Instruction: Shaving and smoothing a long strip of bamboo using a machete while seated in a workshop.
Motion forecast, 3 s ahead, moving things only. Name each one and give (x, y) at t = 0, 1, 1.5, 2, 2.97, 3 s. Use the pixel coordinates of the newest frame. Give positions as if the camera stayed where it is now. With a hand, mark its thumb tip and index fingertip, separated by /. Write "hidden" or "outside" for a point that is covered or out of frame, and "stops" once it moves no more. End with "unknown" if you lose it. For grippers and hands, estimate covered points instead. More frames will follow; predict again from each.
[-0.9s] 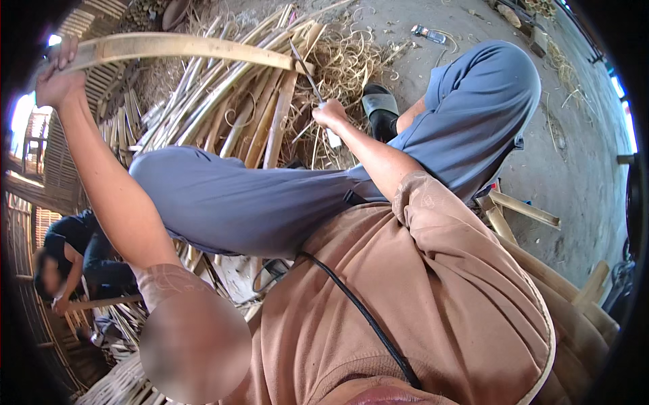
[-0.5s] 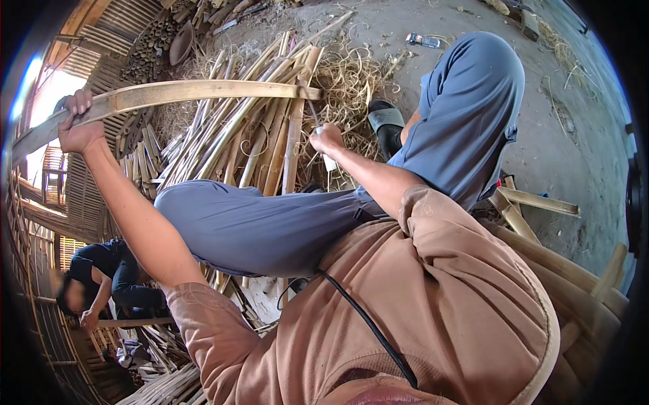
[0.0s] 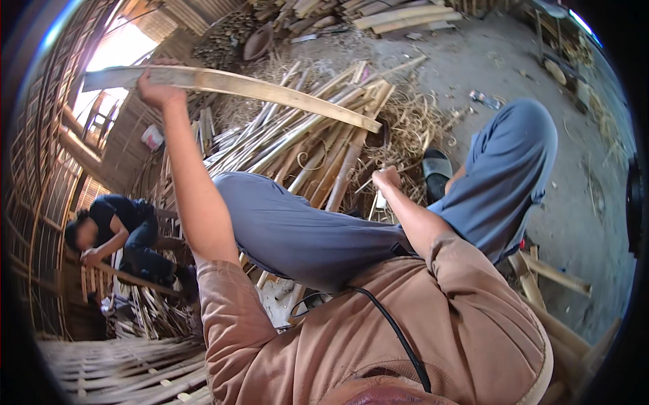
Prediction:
long flat bamboo strip: (238, 85) (223, 81) (217, 76) (218, 68) (253, 80) (258, 75)
machete with white handle: (384, 167) (375, 194) (321, 78) (198, 41) (297, 50) (300, 48)
left hand: (144, 74)/(153, 64) (152, 65)/(151, 63) (158, 55)/(156, 55) (168, 41)/(164, 46) (141, 44)/(137, 50) (142, 42)/(137, 48)
right hand: (377, 176)/(382, 177) (375, 172)/(381, 177) (318, 101)/(318, 96) (217, 60)/(229, 53) (315, 69)/(329, 65) (315, 72)/(327, 68)

